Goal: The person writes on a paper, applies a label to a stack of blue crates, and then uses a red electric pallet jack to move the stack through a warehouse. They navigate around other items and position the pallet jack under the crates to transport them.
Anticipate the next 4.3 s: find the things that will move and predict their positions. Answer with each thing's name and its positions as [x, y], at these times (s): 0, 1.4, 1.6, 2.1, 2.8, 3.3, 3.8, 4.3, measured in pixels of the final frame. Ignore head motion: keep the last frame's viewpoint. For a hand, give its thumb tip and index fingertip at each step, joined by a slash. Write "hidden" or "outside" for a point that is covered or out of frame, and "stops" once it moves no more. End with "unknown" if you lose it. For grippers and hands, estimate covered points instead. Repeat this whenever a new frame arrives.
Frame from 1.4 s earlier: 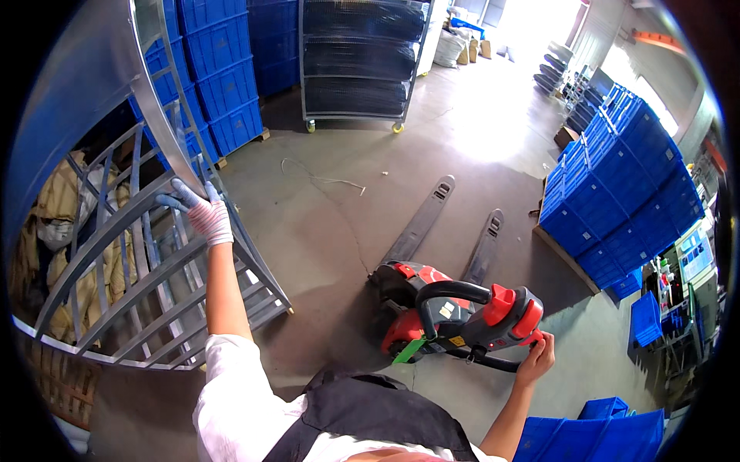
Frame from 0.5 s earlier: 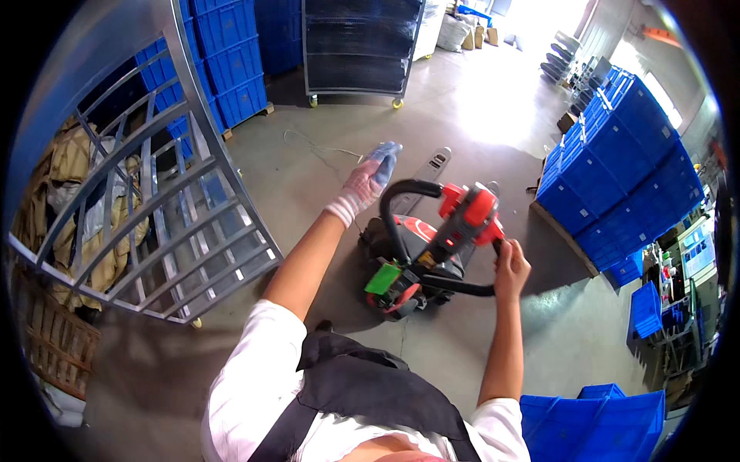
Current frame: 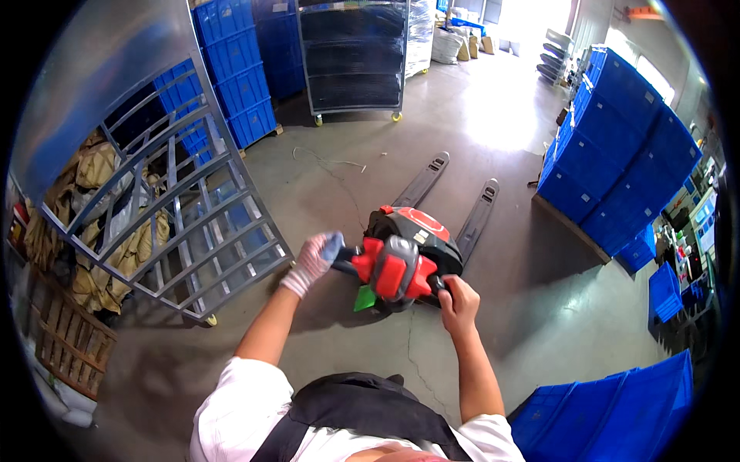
red electric pallet jack: [414, 240] [445, 264] [445, 262] [432, 228] [395, 162] [374, 131] [356, 109] [348, 88]
left hand: [340, 240]/[341, 244] [480, 388]/[466, 395] [481, 380]/[465, 388] [446, 322]/[427, 337] [370, 196]/[363, 214] [324, 154]/[324, 167] [298, 110]/[302, 123] [319, 86]/[320, 98]
right hand: [439, 290]/[445, 284] [520, 363]/[518, 360] [520, 354]/[518, 351] [490, 304]/[488, 306] [425, 202]/[427, 212] [376, 154]/[382, 172] [340, 121]/[341, 137] [356, 93]/[352, 101]

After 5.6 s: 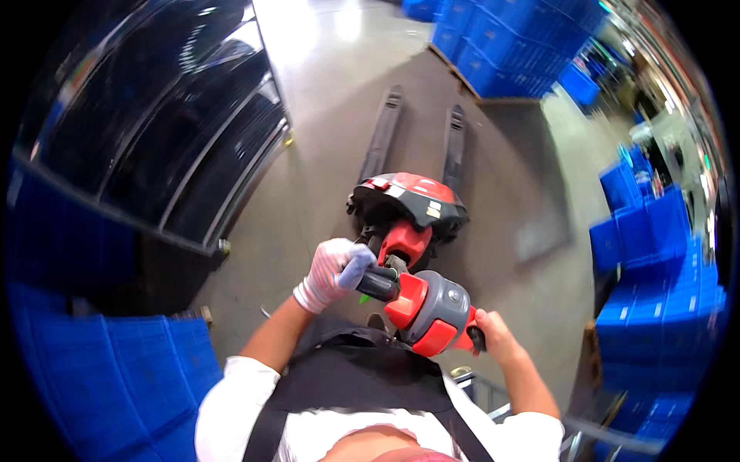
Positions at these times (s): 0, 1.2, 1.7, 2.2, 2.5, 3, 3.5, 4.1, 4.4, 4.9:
red electric pallet jack: [408, 214] [448, 219] [452, 163] [403, 88] [392, 55] [391, 40] [382, 38] [395, 22] [413, 27] [424, 16]
left hand: [371, 257]/[371, 266] [464, 352]/[449, 357] [485, 283]/[470, 293] [367, 148]/[364, 158] [334, 97]/[330, 104] [306, 70]/[308, 81] [292, 62]/[295, 75] [312, 25]/[312, 33] [317, 10]/[319, 18] outside
right hand: [483, 308]/[464, 338] [523, 329]/[526, 337] [522, 258]/[518, 262] [428, 150]/[429, 168] [383, 99]/[390, 120] [350, 79]/[359, 100] [332, 86]/[337, 104] [347, 34]/[348, 50] [356, 10]/[355, 27] outside/[376, 0]

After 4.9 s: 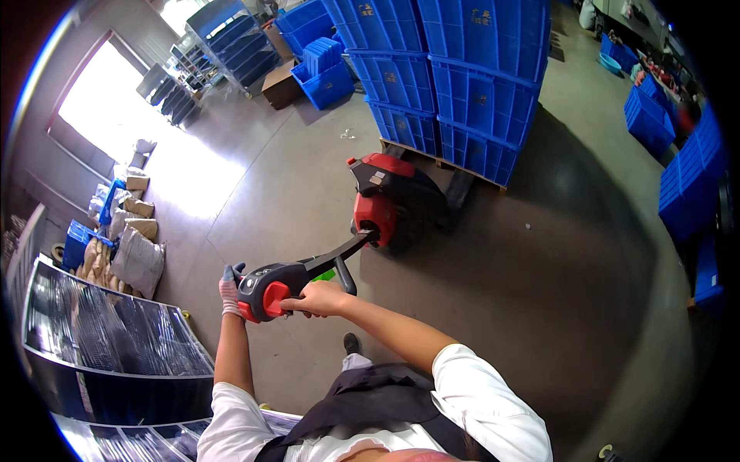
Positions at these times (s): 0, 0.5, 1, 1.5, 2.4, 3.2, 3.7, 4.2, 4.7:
red electric pallet jack: [387, 202] [322, 189] [277, 191] [304, 186] [288, 188] [266, 213] [275, 192] [286, 193] [292, 190]
left hand: [227, 264]/[241, 264] [219, 221]/[228, 231] [220, 200]/[225, 211] [214, 209]/[223, 210] [220, 201]/[224, 208] [242, 274]/[244, 280] [252, 240]/[254, 249] [275, 250]/[273, 251] [276, 245]/[274, 248]
right hand: [281, 306]/[313, 316] [237, 278]/[248, 279] [215, 256]/[225, 266] [209, 254]/[216, 274] [214, 245]/[218, 269] [260, 301]/[273, 328] [273, 275]/[289, 281] [269, 270]/[287, 253] [275, 263]/[292, 252]

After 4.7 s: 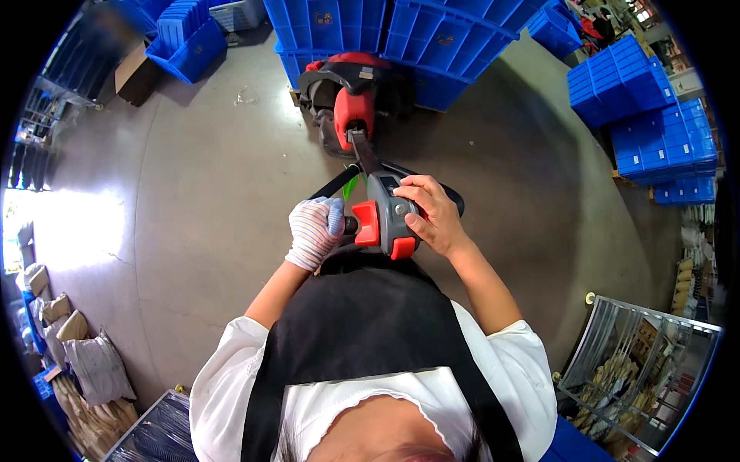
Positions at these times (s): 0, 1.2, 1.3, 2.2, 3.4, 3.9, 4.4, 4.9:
red electric pallet jack: [353, 104] [361, 113] [362, 113] [405, 137] [406, 106] [431, 107] [441, 116] [429, 127]
stack of blue crates on a wooden pallet: [387, 35] outside outside outside [488, 10] [508, 26] [533, 12] [534, 19]
left hand: [339, 208]/[334, 215] [341, 201]/[334, 209] [340, 203]/[334, 209] [339, 192]/[331, 208] [344, 237]/[338, 240] [362, 224]/[356, 236] [387, 227]/[380, 242] [388, 229]/[382, 243]
right hand: [405, 217]/[402, 193] [407, 209]/[401, 189] [407, 210]/[401, 190] [426, 218]/[430, 213] [422, 248]/[433, 245] [446, 241]/[449, 237] [466, 240]/[467, 233] [466, 240]/[466, 233]

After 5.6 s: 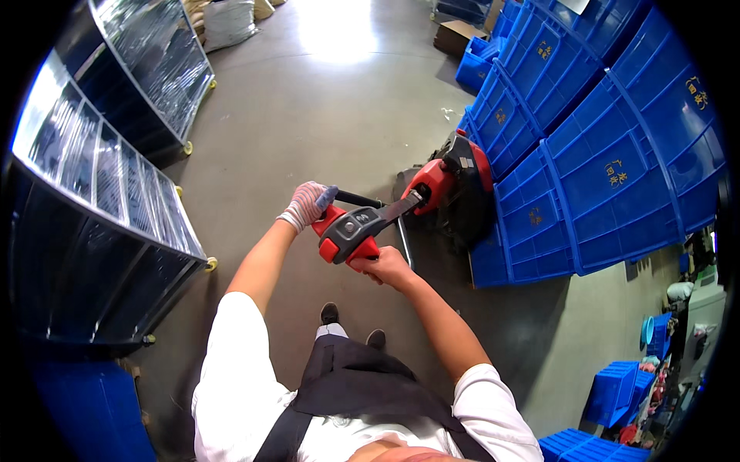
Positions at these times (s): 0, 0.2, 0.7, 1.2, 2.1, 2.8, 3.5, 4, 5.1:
red electric pallet jack: [445, 185] [447, 196] [460, 228] [510, 269] [545, 355] [574, 387] [531, 461] outside hidden
stack of blue crates on a wooden pallet: [584, 144] [592, 152] [616, 191] [652, 225] [683, 289] [689, 313] [647, 421] [651, 434] hidden
left hand: [336, 188]/[324, 203] [337, 215]/[333, 214] [362, 260]/[350, 271] [397, 326]/[380, 327] [468, 407]/[451, 403] [498, 441]/[485, 436] outside outside unknown
right hand: [354, 264]/[365, 270] [365, 282]/[375, 286] [398, 330]/[408, 329] [444, 376]/[452, 370] [505, 421]/[509, 412] [532, 440]/[535, 433] [551, 452]/[552, 447] outside unknown

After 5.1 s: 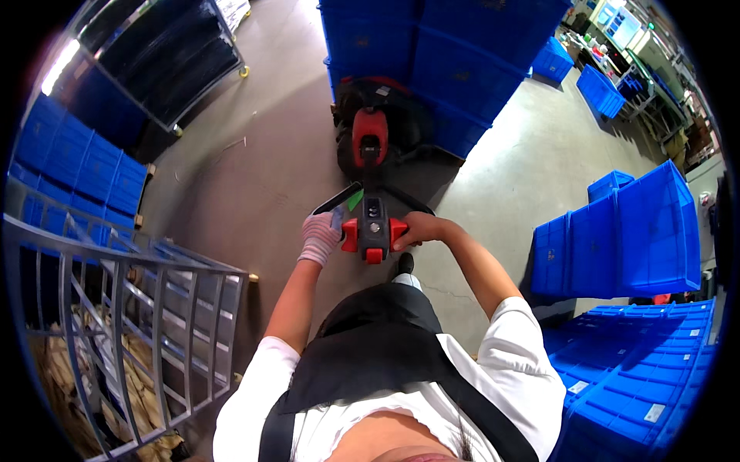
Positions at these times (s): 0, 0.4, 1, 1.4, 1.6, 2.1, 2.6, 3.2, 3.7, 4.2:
red electric pallet jack: [371, 133] [383, 219] [393, 297] [381, 355] [374, 376] [372, 417] [364, 445] outside outside outside
stack of blue crates on a wooden pallet: [428, 58] [445, 152] [456, 239] [422, 334] [414, 366] [406, 420] [389, 457] outside outside outside
left hand: [342, 208]/[332, 226] [356, 278]/[349, 283] [342, 338]/[334, 338] [343, 377]/[336, 376] [345, 392]/[337, 391] [333, 426]/[326, 422] [331, 448]/[325, 442] outside outside outside
right hand: [395, 249]/[407, 245] [400, 310]/[407, 305] [383, 369]/[391, 362] [380, 402]/[388, 397] [378, 415]/[386, 410] [365, 445]/[373, 438] outside/[366, 459] outside outside outside

